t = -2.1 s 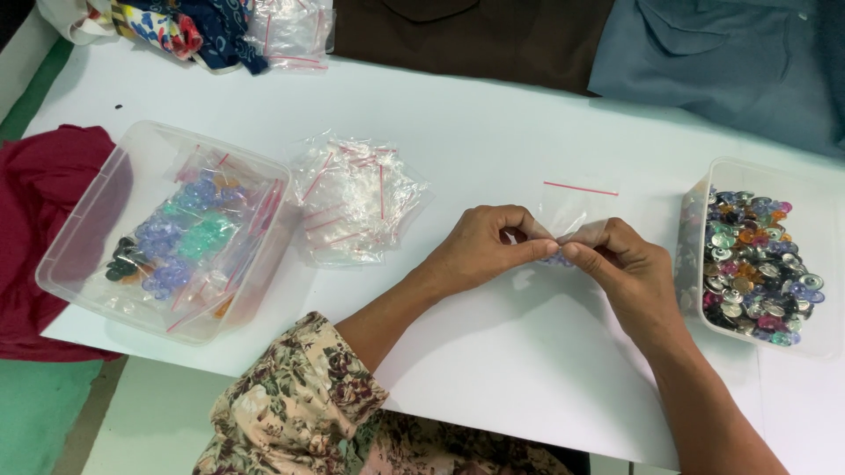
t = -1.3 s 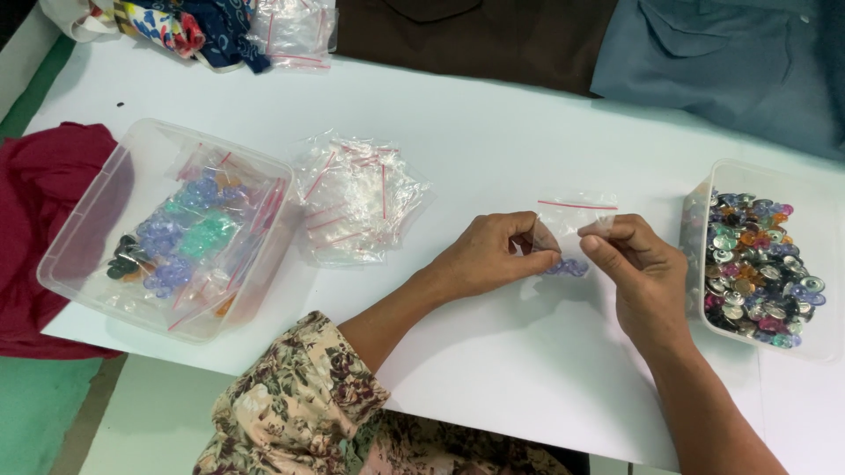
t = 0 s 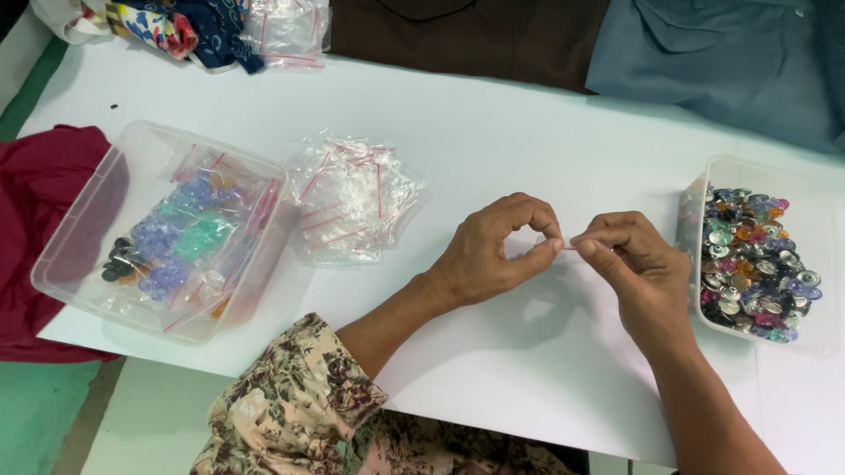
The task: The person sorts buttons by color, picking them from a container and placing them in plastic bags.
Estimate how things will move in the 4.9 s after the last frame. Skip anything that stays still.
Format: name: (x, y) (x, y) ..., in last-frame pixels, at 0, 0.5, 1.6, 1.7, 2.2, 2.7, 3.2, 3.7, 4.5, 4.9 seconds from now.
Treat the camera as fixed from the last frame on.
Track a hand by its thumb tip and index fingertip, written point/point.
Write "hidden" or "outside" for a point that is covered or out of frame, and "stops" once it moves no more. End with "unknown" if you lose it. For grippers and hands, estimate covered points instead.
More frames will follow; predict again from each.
zip bag of purple buttons: (565, 247) (563, 246) (154, 258) (159, 255) (156, 319) stops
left hand: (553, 244)/(551, 246) (544, 243)/(547, 241) (184, 282)/(193, 291) (189, 275)/(201, 288) (404, 286)/(412, 254) (622, 304)/(644, 314) (694, 257)/(706, 257) (651, 265)/(665, 283) (657, 297)/(660, 315) (645, 281)/(663, 283)
right hand: (582, 248)/(582, 246) (593, 240)/(590, 236) (183, 260)/(228, 251) (186, 258)/(223, 248) (431, 269)/(413, 244) (728, 347)/(728, 283) (771, 292)/(771, 252) (766, 330)/(750, 317) (763, 329)/(755, 315) (736, 318)/(732, 308)

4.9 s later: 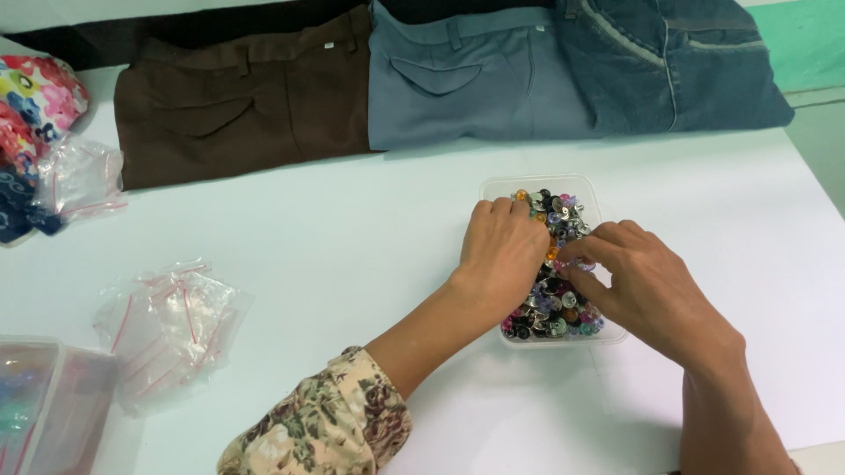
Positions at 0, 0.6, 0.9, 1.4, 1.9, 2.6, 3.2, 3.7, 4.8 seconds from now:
pink button: hidden (507, 255) (414, 281) (404, 301) (381, 320) stops
pink button: hidden (533, 251) (441, 285) (407, 311) stops
pink button: hidden hidden hidden hidden hidden hidden (418, 343) (388, 348) (381, 363)
pink button: hidden hidden hidden hidden hidden hidden (440, 333) (393, 343) (401, 353)
left hand: (509, 263)/(522, 260) (503, 259)/(511, 248) (401, 289)/(409, 275) (390, 304)/(398, 283) (524, 297)/(529, 296) (523, 293)/(523, 292) (411, 338)/(410, 347) (383, 341)/(385, 339) (560, 295)/(549, 312)
right hand: (568, 274)/(566, 266) (542, 262)/(536, 248) (451, 295)/(442, 280) (429, 305)/(422, 292) (557, 294)/(579, 299) (558, 310)/(554, 298) (440, 341)/(435, 324) (403, 350)/(394, 335) (589, 311)/(593, 300)

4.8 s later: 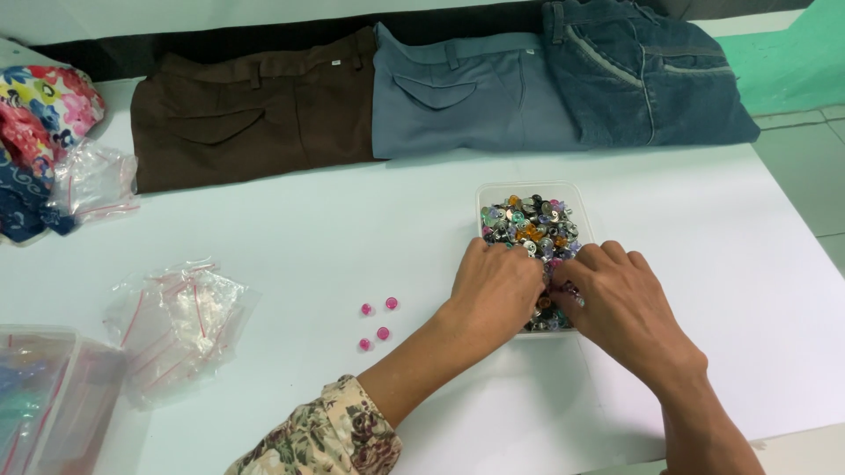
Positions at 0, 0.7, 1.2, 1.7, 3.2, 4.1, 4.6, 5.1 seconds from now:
pink button: hidden hidden (499, 278) (378, 369) (385, 355) stops
pink button: hidden (578, 251) (520, 269) (391, 363) (402, 356) stops
pink button: hidden hidden hidden hidden hidden (404, 386) (379, 396) hidden
pink button: hidden hidden hidden hidden (587, 290) (450, 371) (393, 395) hidden
left hand: (532, 279)/(522, 295) (542, 261)/(551, 255) (495, 280)/(489, 281) (375, 368)/(374, 368) (561, 289)/(561, 277) (396, 393)/(394, 385) (375, 407)/(372, 389) (478, 342)/(471, 357)
right hand: (558, 294)/(561, 283) (580, 259)/(585, 246) (525, 277)/(530, 261) (396, 369)/(400, 353) (583, 297)/(588, 291) (448, 387)/(439, 364) (391, 406)/(386, 386) (571, 324)/(568, 301)

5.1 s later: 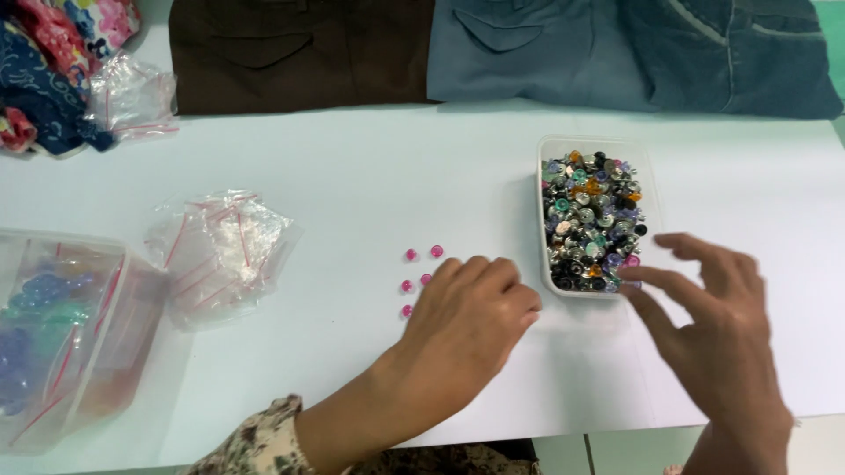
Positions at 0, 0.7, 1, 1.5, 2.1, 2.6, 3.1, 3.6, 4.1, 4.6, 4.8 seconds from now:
pink button: hidden hidden hidden hidden hidden hidden (501, 206) (451, 228) (440, 224) (427, 220) (427, 220)
pink button: hidden hidden hidden (673, 243) (674, 241) (685, 241) (555, 233) (458, 233) (440, 239) (421, 245) (421, 245)
left hand: (527, 304)/(517, 319) (604, 258)/(608, 261) (604, 256)/(609, 261) (634, 261)/(611, 251) (628, 219)/(637, 216) (621, 235)/(634, 225) (497, 208)/(499, 201) (441, 236)/(446, 223) (330, 253)/(335, 234) (217, 335)/(214, 314) (220, 333)/(223, 324)
right hand: (624, 294)/(625, 270) (642, 263)/(635, 255) (648, 262)/(641, 251) (673, 252)/(669, 238) (672, 250)/(668, 239) (681, 251)/(676, 239) (557, 238)/(556, 227) (468, 240)/(463, 228) (373, 246)/(368, 233) (251, 293)/(243, 279) (255, 291)/(257, 288)

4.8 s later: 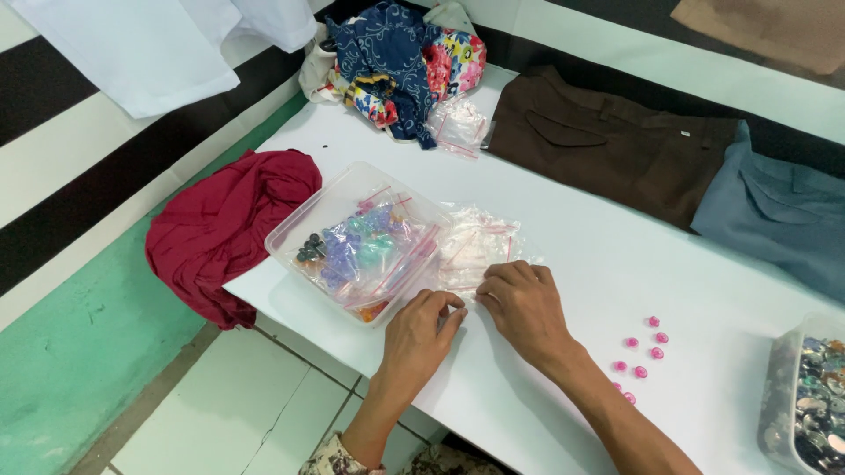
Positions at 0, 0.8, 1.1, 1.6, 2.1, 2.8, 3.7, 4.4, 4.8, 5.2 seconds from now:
clear zip bag with red strip: (467, 288) (591, 323) (639, 298) (649, 300) (649, 311) (632, 309) (627, 297) (628, 306) stops
pink button: (661, 338) (661, 338) hidden hidden hidden hidden hidden (675, 305) hidden hidden
left hand: (462, 311)/(459, 305) (631, 319)/(620, 296) (656, 271)/(667, 213) (649, 291)/(674, 246) (650, 307)/(654, 302) (651, 348)/(657, 275) (642, 330)/(650, 282) (648, 338)/(650, 294) stops
right hand: (484, 295)/(484, 293) (596, 338)/(583, 337) (641, 342)/(639, 330) (661, 310)/(669, 297) (667, 314)/(672, 312) (648, 325)/(653, 320) (668, 330)/(666, 305) (679, 312)/(676, 298) (679, 312)/(676, 297) (647, 343)/(651, 323)

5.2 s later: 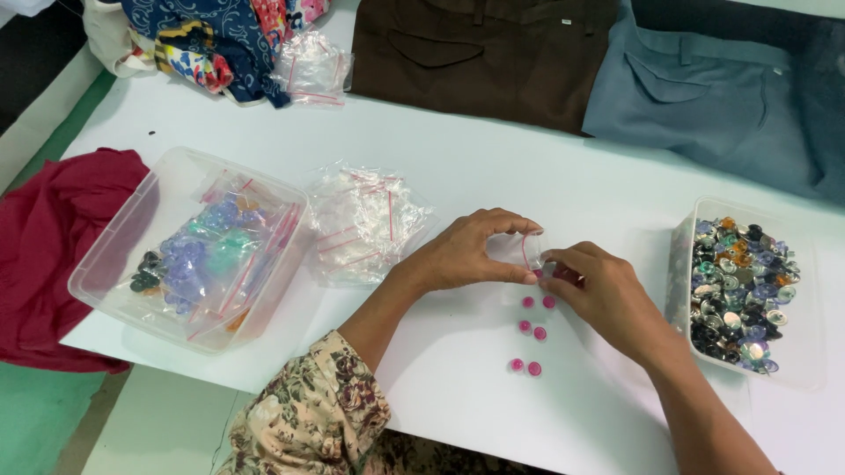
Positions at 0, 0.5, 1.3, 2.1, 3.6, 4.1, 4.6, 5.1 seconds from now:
clear zip bag with red strip: (519, 251) (519, 254) (520, 249) (525, 259) (533, 269) (523, 237) (523, 239) (543, 272)
pink button: (537, 273) (556, 254) hidden hidden hidden hidden hidden hidden
pink button: (554, 274) (562, 253) hidden hidden hidden hidden hidden hidden
pink button: (527, 302) (527, 302) (527, 302) (570, 271) hidden hidden hidden hidden
pink button: (548, 302) (548, 302) (550, 299) (578, 271) hidden hidden hidden hidden
pink button: (524, 326) (524, 326) (524, 326) (524, 326) (580, 277) hidden hidden hidden
pink button: (540, 332) (540, 332) (540, 332) (540, 332) (588, 277) hidden hidden hidden
left hand: (536, 289)/(538, 232) (537, 289)/(539, 232) (533, 281)/(540, 232) (539, 290)/(549, 240) (547, 301)/(563, 257) (531, 265)/(547, 220) (531, 264)/(550, 221) (550, 301)/(571, 259)
right hand: (547, 284)/(549, 260) (561, 262)/(560, 247) (548, 308)/(534, 286) (575, 283)/(564, 269) (581, 289)/(579, 271) (564, 332)/(549, 310) (515, 365)/(507, 371) (595, 296)/(583, 294)

